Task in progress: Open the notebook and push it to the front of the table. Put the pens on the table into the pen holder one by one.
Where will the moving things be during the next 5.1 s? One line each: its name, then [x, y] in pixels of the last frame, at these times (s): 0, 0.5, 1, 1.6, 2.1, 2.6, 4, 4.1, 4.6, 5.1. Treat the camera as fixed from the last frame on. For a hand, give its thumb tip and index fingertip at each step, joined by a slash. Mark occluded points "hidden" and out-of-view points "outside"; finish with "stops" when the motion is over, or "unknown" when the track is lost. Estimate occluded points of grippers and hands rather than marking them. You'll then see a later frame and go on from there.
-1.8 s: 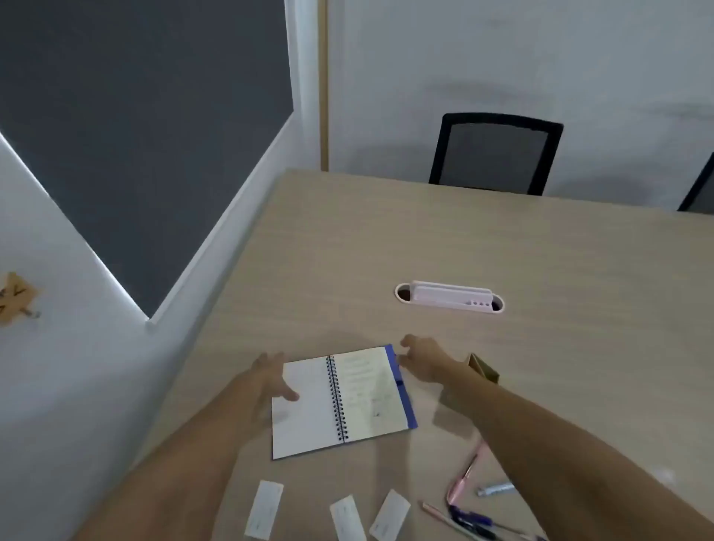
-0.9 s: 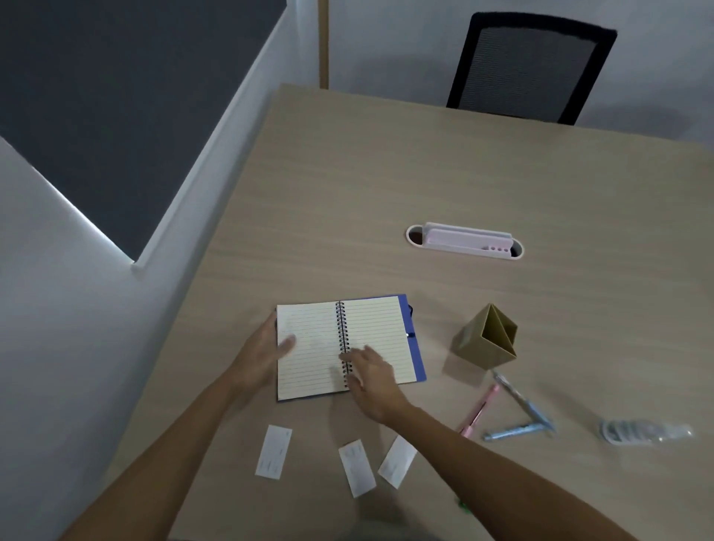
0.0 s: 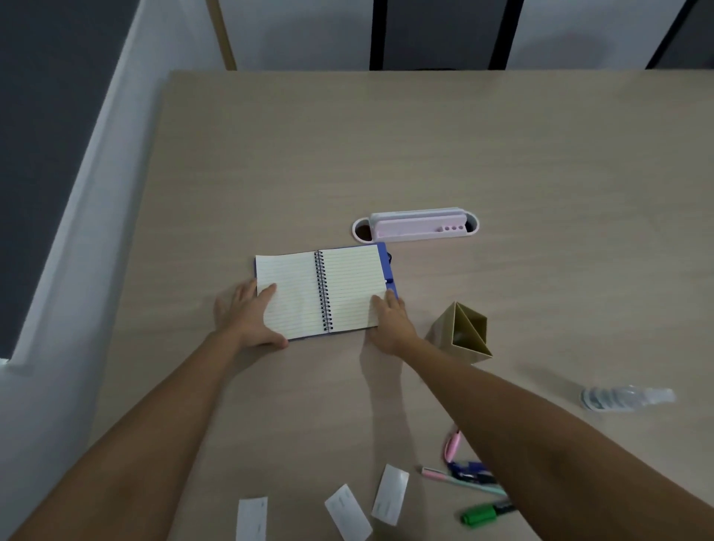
pink pen: [453, 444] [453, 444] [476, 410] [461, 342] [472, 343] stops
gray-blue pen: [504, 391] [504, 391] [496, 365] [494, 312] hidden hidden hidden hidden hidden hidden
light blue pen: [503, 425] [503, 425] [503, 425] [503, 425] [485, 432] [534, 304] [455, 301] stops
dark blue ballpoint pen: [471, 467] [471, 467] [471, 467] [471, 467] [490, 465] [486, 432] [541, 352] stops
black ballpoint pen: [475, 477] [475, 477] [475, 477] [475, 477] [475, 477] [475, 477] [530, 364] [558, 347] [494, 322] [501, 332]
mint and pink pen: [462, 482] [462, 482] [462, 482] [462, 482] [462, 482] [462, 482] [487, 470] [502, 461] [482, 341] [459, 341]
left hand: [288, 347]/[270, 284] [429, 425]/[414, 403] [467, 424]/[457, 432] [467, 343]/[459, 347] [477, 489]/[466, 464] [486, 453]/[474, 454] [461, 483]/[443, 472] [478, 464]/[467, 464] [482, 330]/[472, 337] [469, 346]/[457, 339]
right hand: [374, 330]/[377, 295] [521, 285]/[514, 277] [514, 380]/[517, 382] [497, 317]/[492, 321] [509, 432]/[501, 421] [566, 301]/[566, 299] [536, 381]/[539, 375] [553, 346]/[563, 340] [491, 326]/[488, 324] [506, 497]/[495, 472]

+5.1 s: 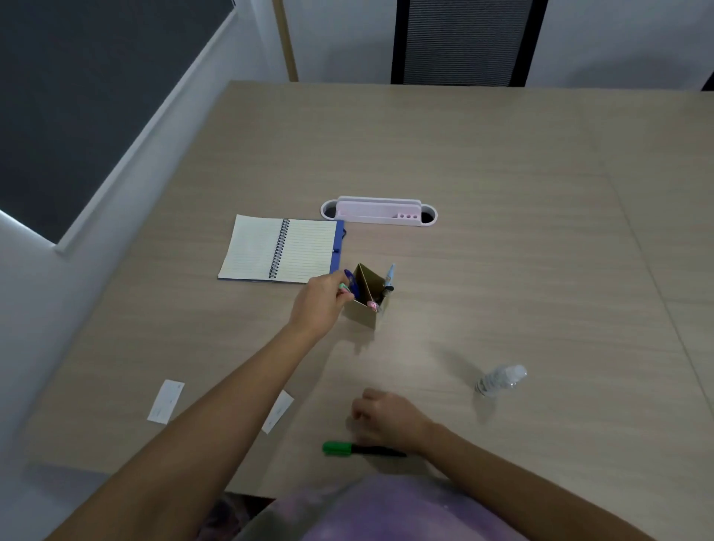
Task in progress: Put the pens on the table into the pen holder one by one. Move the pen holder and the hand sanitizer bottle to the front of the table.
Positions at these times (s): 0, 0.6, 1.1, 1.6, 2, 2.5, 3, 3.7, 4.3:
gold pen holder: [366, 297] [373, 296] [381, 276] [382, 254] [376, 230] [375, 220] stops
clear hand sanitizer bottle: [501, 380] [501, 380] [501, 380] [501, 380] [501, 380] [501, 380] [501, 380] [431, 237] [417, 218]
mint and pink pen: [346, 290] [362, 193] stops
green-capped black marker: [364, 450] [443, 302] [398, 272] [387, 205] stops
left hand: [350, 294]/[344, 288] [353, 283]/[358, 287] [364, 269]/[366, 268] [364, 240]/[368, 242] [363, 210]/[372, 219] [353, 206]/[370, 225] [380, 322]/[380, 304] stops
right hand: [357, 432]/[361, 414] [442, 299]/[458, 281] [399, 279]/[401, 265] [400, 271]/[396, 259] [389, 249]/[387, 237] [394, 253]/[404, 236] [445, 403]/[440, 397] [420, 258]/[430, 244] [415, 276]/[435, 257]

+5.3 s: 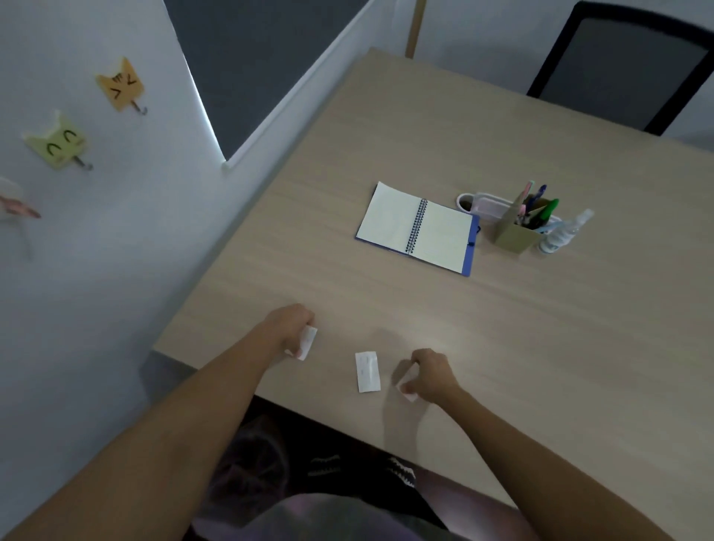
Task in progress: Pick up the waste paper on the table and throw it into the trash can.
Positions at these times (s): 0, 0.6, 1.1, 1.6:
white paper slip: [305, 342] [263, 405] outside [222, 520]
white paper slip: [367, 371] [362, 378] [258, 467] [259, 477]
white paper slip: [408, 383] [369, 398] [226, 512] [225, 495]
left hand: [296, 356]/[306, 328] [265, 395]/[258, 393] outside/[210, 524] [237, 529]/[237, 516]
right hand: [402, 389]/[409, 373] [360, 392]/[361, 358] [257, 474]/[252, 466] [256, 481]/[255, 479]

